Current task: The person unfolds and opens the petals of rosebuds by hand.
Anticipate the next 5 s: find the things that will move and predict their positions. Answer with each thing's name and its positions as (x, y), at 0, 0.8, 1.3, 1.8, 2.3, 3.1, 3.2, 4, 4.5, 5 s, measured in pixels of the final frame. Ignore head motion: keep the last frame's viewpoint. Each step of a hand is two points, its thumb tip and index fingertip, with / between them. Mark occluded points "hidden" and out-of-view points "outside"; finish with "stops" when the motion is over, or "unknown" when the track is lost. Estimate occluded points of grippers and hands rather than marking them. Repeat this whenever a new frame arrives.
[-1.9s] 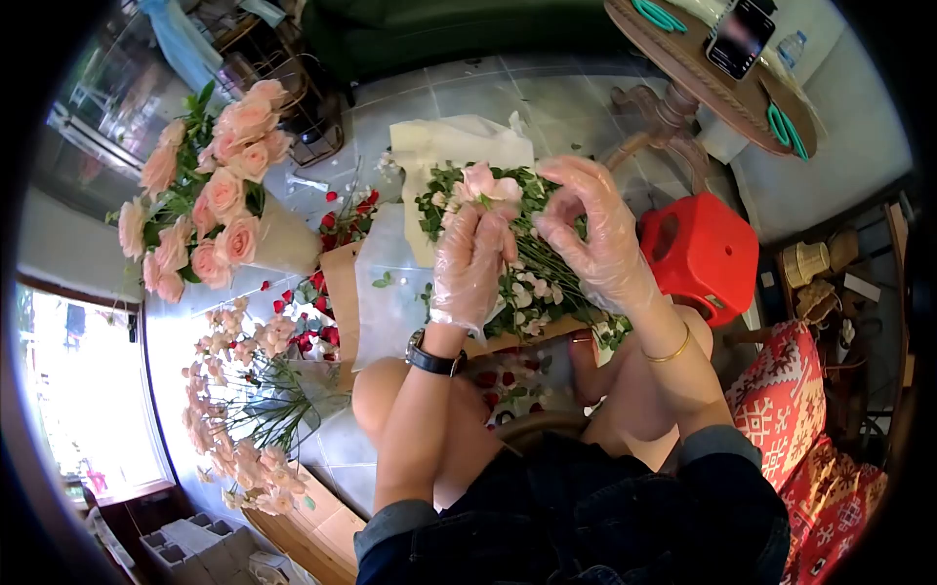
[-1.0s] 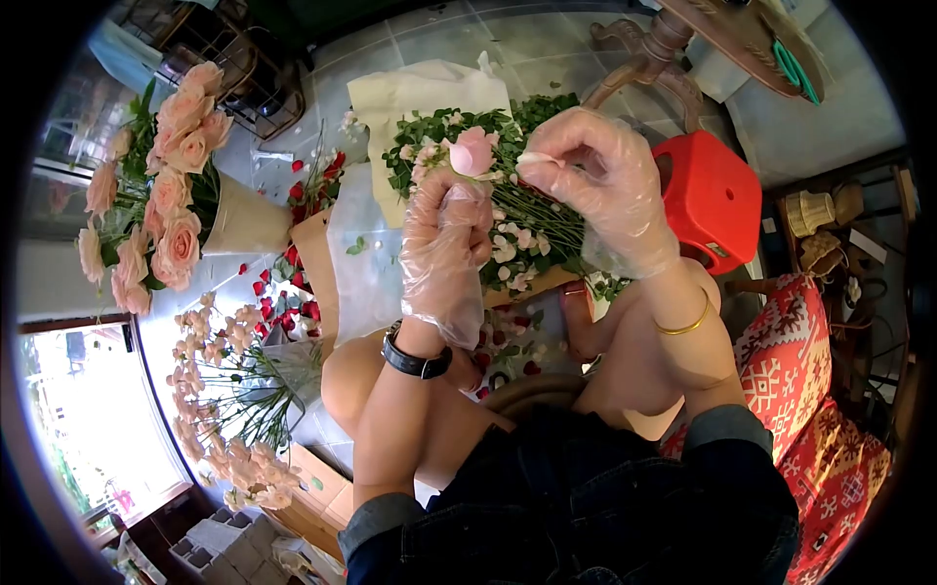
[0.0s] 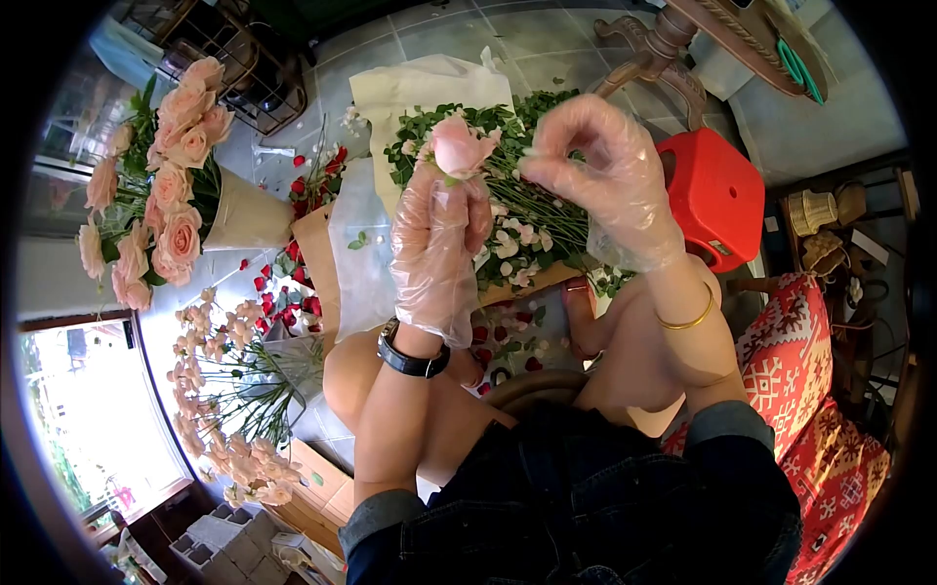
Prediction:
pale pink rose with stem: (458, 149) (492, 157) (464, 147) (489, 155) (475, 154) (513, 164) (512, 164) (472, 159) (513, 231) (520, 217)
left hand: (453, 178)/(466, 167) (479, 184)/(497, 192) (465, 174)/(483, 191) (478, 182)/(487, 195) (473, 185)/(504, 186) (491, 187)/(517, 195) (490, 188)/(517, 199) (465, 179)/(481, 235) (505, 242)/(523, 221) (509, 243)/(521, 216)
right hand: (531, 168)/(542, 147) (514, 196)/(525, 170) (538, 155)/(536, 115) (501, 205)/(523, 175) (552, 162)/(566, 145) (536, 202)/(547, 155) (537, 196)/(551, 150) (553, 200)/(542, 159) (536, 297)/(535, 185) (546, 220)/(554, 165)

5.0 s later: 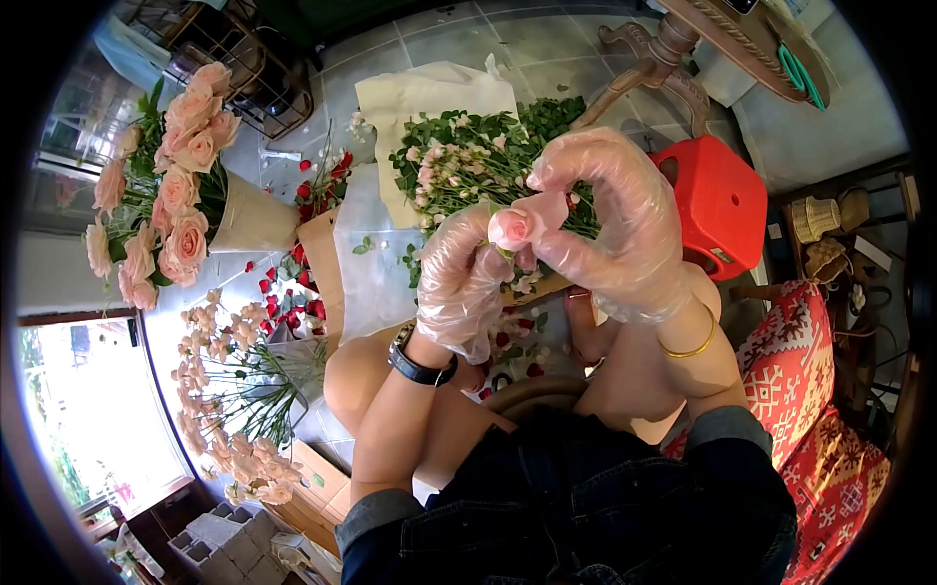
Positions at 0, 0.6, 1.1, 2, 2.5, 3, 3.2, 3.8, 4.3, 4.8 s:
pale pink rose with stem: (514, 228) (515, 228) (540, 237) (533, 236) (522, 219) (542, 249) (540, 253) (502, 214) (500, 223) (497, 228)
left hand: (504, 254)/(517, 227) (506, 240)/(531, 215) (517, 246)/(532, 249) (519, 252)/(515, 236) (503, 237)/(501, 221) (508, 247)/(517, 234) (508, 252)/(517, 235) (485, 229)/(475, 204) (493, 230)/(479, 204) (493, 231)/(482, 208)
right hand: (538, 232)/(546, 179) (560, 178)/(568, 170) (558, 207)/(539, 171) (556, 188)/(549, 169) (536, 213)/(517, 165) (540, 219)/(540, 222) (545, 224)/(548, 239) (522, 260)/(528, 180) (525, 215)/(521, 202) (539, 208)/(524, 218)

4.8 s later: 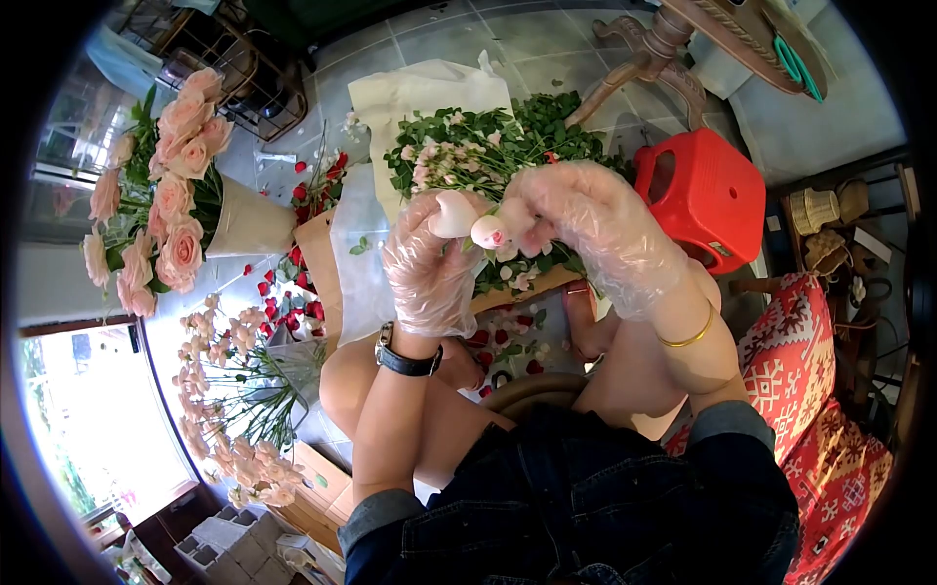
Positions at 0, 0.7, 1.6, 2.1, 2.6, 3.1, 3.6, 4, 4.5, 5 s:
pale pink rose with stem: (488, 230) (501, 227) (514, 228) (516, 233) (519, 242) (507, 224) (503, 213) (496, 204) (495, 189) (485, 191)
left hand: (484, 232)/(472, 210) (511, 240)/(495, 224) (498, 246)/(496, 214) (492, 245)/(497, 213) (494, 244)/(502, 218) (493, 243)/(508, 216) (495, 242)/(479, 192) (498, 226)/(500, 197) (500, 217)/(503, 201) (487, 225)/(486, 207)
right hand: (529, 208)/(515, 219) (507, 239)/(514, 205) (541, 207)/(533, 164) (526, 224)/(529, 196) (531, 230)/(538, 228) (565, 139)/(542, 154) (519, 232)/(536, 195) (518, 255)/(529, 219) (523, 203)/(525, 180) (506, 260)/(530, 237)

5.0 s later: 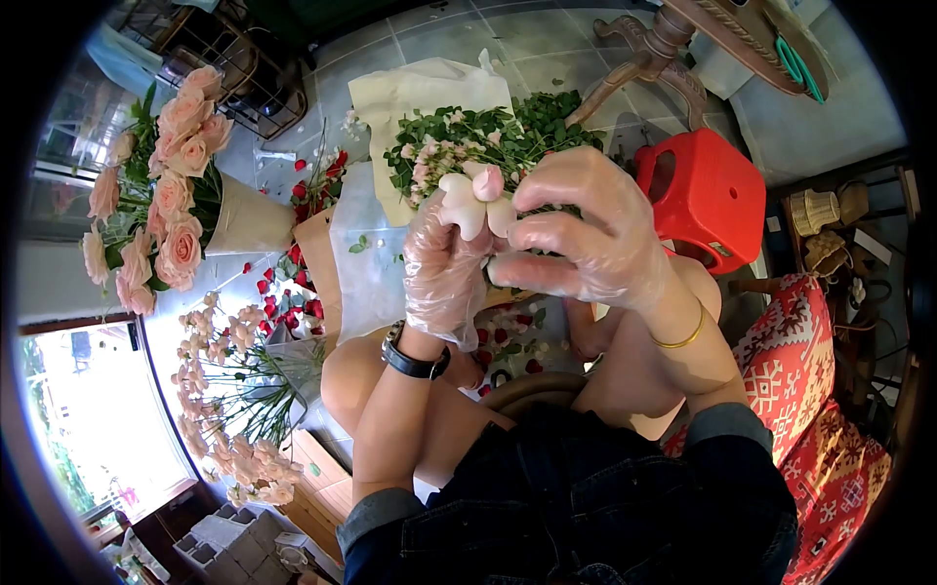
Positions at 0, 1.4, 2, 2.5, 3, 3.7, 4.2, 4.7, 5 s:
pale pink rose with stem: (485, 190) (505, 231) (501, 241) (475, 226) (439, 168) (119, 396) hidden hidden hidden
left hand: (486, 224)/(486, 206) (475, 227)/(478, 199) (464, 224)/(491, 205) (472, 229)/(473, 206) (429, 225)/(417, 168) (518, 273)/(512, 273) (477, 289)/(471, 285) (369, 261)/(366, 255) (391, 249)/(374, 240)
right hand: (505, 260)/(529, 236) (523, 223)/(524, 216) (543, 171)/(519, 198) (549, 162)/(537, 152) (479, 257)/(489, 258) (137, 420)/(152, 424) (284, 398)/(296, 389) (528, 186)/(523, 188) (516, 219)/(514, 215)

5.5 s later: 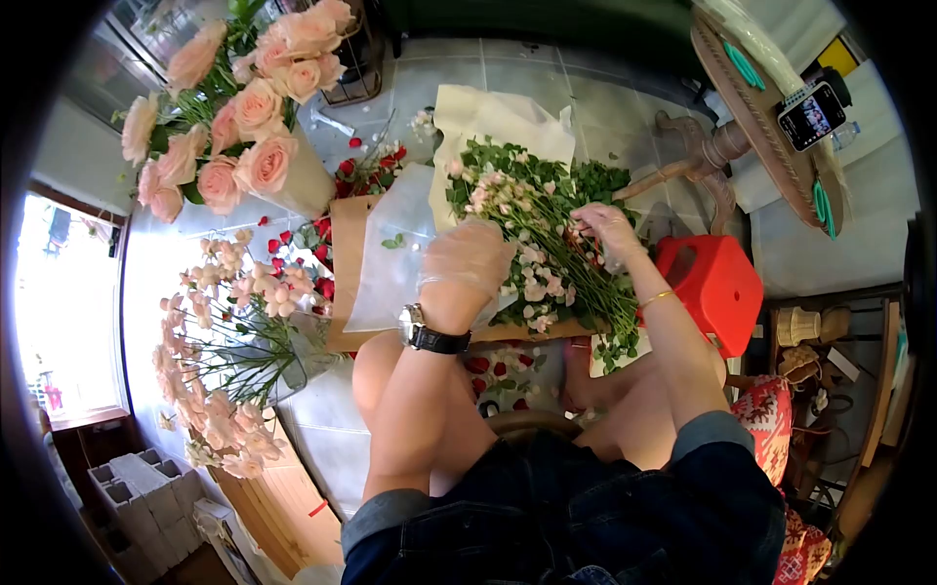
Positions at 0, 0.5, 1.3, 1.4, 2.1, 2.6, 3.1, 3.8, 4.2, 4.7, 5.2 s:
pale pink rose with stem: hidden (427, 104) (625, 192) (628, 197) (616, 199) (625, 206) (633, 215) (640, 221) (634, 216) (609, 209) (621, 216)
left hand: (507, 247)/(487, 240) (441, 137)/(460, 114) (619, 233)/(609, 227) (622, 236)/(613, 230) (603, 222)/(610, 226) (607, 225)/(613, 236) (618, 236)/(618, 251) (620, 235)/(622, 253) (611, 240)/(615, 230) (605, 231)/(610, 209) (610, 238)/(616, 214)
right hand: (582, 212)/(574, 215) (576, 277)/(554, 278) (631, 233)/(654, 202) (632, 236)/(654, 207) (640, 245)/(657, 230) (625, 245)/(644, 228) (637, 244)/(647, 231) (642, 252)/(658, 231) (633, 245)/(651, 234) (655, 243)/(665, 207) (633, 251)/(650, 229)

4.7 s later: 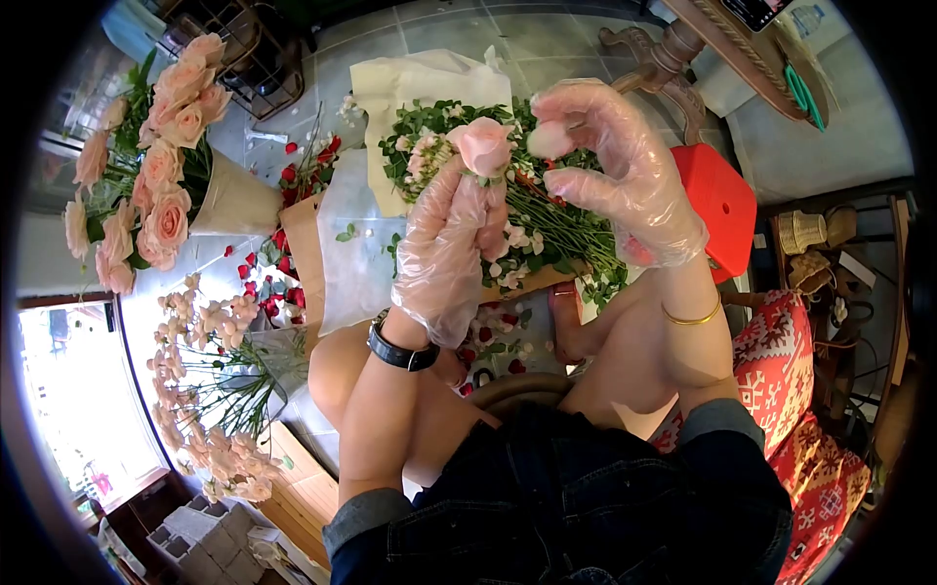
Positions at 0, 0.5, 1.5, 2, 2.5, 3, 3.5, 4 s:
pale pink rose with stem: (482, 148) (497, 151) (492, 150) (495, 151) (510, 163) (478, 153) (498, 159) (503, 164)
left hand: (475, 178)/(490, 146) (491, 184)/(505, 150) (493, 180)/(501, 153) (490, 175)/(507, 162) (511, 187)/(507, 226) (471, 178)/(489, 225) (489, 188)/(520, 200) (500, 180)/(512, 154)
right hand: (547, 174)/(553, 122) (521, 193)/(538, 157) (515, 194)/(535, 152) (526, 200)/(533, 172) (538, 191)/(546, 156) (534, 189)/(537, 160) (523, 207)/(537, 167) (528, 211)/(540, 183)

